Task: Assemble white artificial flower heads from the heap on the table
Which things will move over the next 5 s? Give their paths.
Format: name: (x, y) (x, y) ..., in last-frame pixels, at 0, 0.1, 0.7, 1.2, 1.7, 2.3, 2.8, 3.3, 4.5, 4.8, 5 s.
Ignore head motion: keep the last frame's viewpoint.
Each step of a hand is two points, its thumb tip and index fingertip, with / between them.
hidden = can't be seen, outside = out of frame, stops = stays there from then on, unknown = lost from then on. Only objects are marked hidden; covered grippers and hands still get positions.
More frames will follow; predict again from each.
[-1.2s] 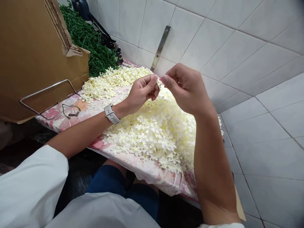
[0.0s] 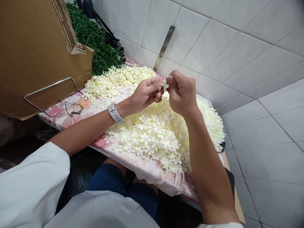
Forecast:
small white artificial flower: (164, 84) (162, 81) (163, 83) (162, 84) (161, 85) (164, 83) (161, 82) (165, 86) (166, 84) (163, 86) (165, 91)
left hand: (166, 77)/(157, 91) (166, 76)/(157, 90) (165, 77)/(157, 90) (166, 76)/(157, 89) (164, 80)/(159, 90) (162, 79)/(156, 89) (163, 76)/(155, 88) (169, 79)/(160, 86) (170, 80)/(161, 89) (168, 79)/(159, 88) (160, 71)/(152, 84)
right hand: (167, 76)/(172, 91) (178, 70)/(177, 87) (180, 72)/(182, 84) (174, 76)/(178, 87) (162, 77)/(171, 89) (170, 75)/(171, 88) (184, 67)/(183, 84) (190, 63)/(198, 75) (159, 94)/(171, 82) (159, 96)/(172, 85) (159, 98)/(172, 89)

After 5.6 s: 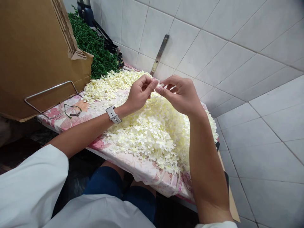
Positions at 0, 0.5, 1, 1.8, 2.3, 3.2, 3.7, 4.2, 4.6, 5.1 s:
small white artificial flower: (159, 85) (162, 87) (156, 90) (160, 84) (164, 83) (172, 83) hidden hidden hidden hidden
small white artificial flower: hidden hidden hidden hidden hidden hidden hidden hidden (156, 69) (248, 39)
left hand: (160, 80)/(153, 88) (164, 86)/(158, 91) (162, 85)/(153, 93) (158, 78)/(156, 89) (161, 82)/(158, 91) (138, 63)/(135, 72) (117, 94)/(120, 89) (113, 89)/(121, 83) (156, 69)/(155, 63) (262, 30)/(214, 71)
right hand: (154, 89)/(159, 91) (154, 92)/(164, 93) (149, 96)/(160, 95) (153, 87)/(161, 91) (155, 83)/(163, 89) (167, 84)/(171, 86) (185, 86)/(179, 85) (193, 79)/(193, 84) (196, 68)/(193, 78) (251, 47)/(234, 73)

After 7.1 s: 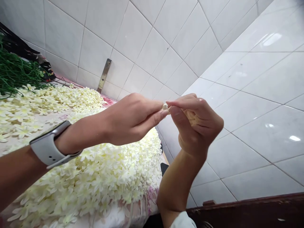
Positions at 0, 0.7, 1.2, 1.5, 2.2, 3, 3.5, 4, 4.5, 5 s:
small white artificial flower: (165, 106) (164, 103) (163, 111) (163, 109) (162, 107) (160, 106) (158, 106) (171, 105) (162, 103) (158, 100)
left hand: (167, 115)/(146, 125) (164, 98)/(146, 114) (168, 114)/(145, 121) (165, 113)/(145, 123) (166, 103)/(143, 121) (160, 102)/(139, 113) (159, 102)/(143, 116) (167, 105)/(151, 118) (149, 108)/(145, 118) (165, 107)/(147, 114)
right hand: (170, 109)/(169, 110) (168, 108)/(166, 115) (165, 115)/(169, 126) (165, 108)/(168, 123) (157, 109)/(156, 120) (166, 106)/(163, 112) (159, 108)/(159, 121) (169, 103)/(169, 108) (159, 101)/(161, 109) (161, 100)/(161, 105)

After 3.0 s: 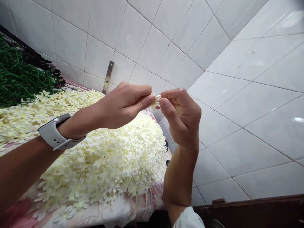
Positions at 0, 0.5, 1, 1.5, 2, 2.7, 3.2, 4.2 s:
small white artificial flower: (156, 101) (154, 102) (166, 100) (158, 98) (154, 96) (151, 84) (159, 89) (162, 95)
left hand: (157, 97)/(137, 109) (155, 98)/(141, 112) (162, 100)/(148, 113) (147, 104)/(143, 113) (162, 102)/(146, 110) (160, 85)/(140, 104) (154, 99)/(143, 108) (159, 105)/(145, 109)
right hand: (162, 101)/(159, 107) (155, 104)/(156, 116) (164, 98)/(165, 103) (155, 97)/(158, 104) (156, 95)/(158, 100) (148, 93)/(152, 89) (155, 95)/(158, 93) (157, 96)/(159, 98)

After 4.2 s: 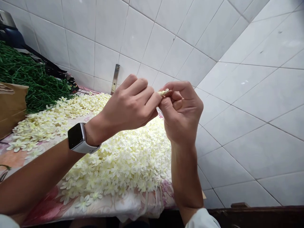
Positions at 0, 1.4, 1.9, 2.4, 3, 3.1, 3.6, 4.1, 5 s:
small white artificial flower: (163, 92) (160, 95) (154, 94) (154, 92) (153, 95) (152, 96) (165, 95) (161, 90) (157, 97)
left hand: (162, 103)/(148, 107) (164, 97)/(157, 94) (166, 88)/(149, 92) (159, 83)/(144, 84) (160, 87)/(145, 85) (153, 74)/(143, 82) (151, 68)/(151, 91) (167, 88)/(154, 92) (163, 100)/(157, 101)
right hand: (158, 94)/(161, 96) (165, 92)/(160, 103) (154, 97)/(157, 102) (149, 96)/(156, 90) (152, 96)/(156, 93) (152, 95)/(155, 94) (167, 90)/(161, 102) (159, 91)/(156, 93) (153, 100)/(160, 103)

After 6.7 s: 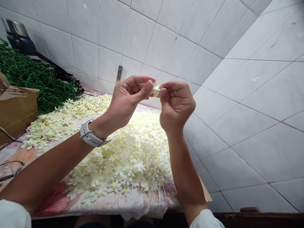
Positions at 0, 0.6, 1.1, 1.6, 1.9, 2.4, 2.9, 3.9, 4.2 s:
small white artificial flower: (156, 90) (153, 91) (154, 98) (155, 98) (158, 95) (162, 91) (160, 91) (157, 86) (156, 87)
left hand: (160, 87)/(152, 85) (165, 93)/(155, 90) (160, 88)/(157, 93) (157, 85)/(157, 95) (161, 91)/(158, 93) (165, 95)/(162, 89) (169, 101)/(160, 96) (163, 92)/(155, 91) (158, 88)/(151, 89)
right hand: (163, 89)/(161, 89) (153, 94)/(156, 102) (161, 92)/(157, 105) (165, 94)/(161, 106) (166, 91)/(163, 101) (165, 90)/(164, 97) (165, 90)/(163, 99) (161, 90)/(158, 97) (164, 89)/(161, 99)

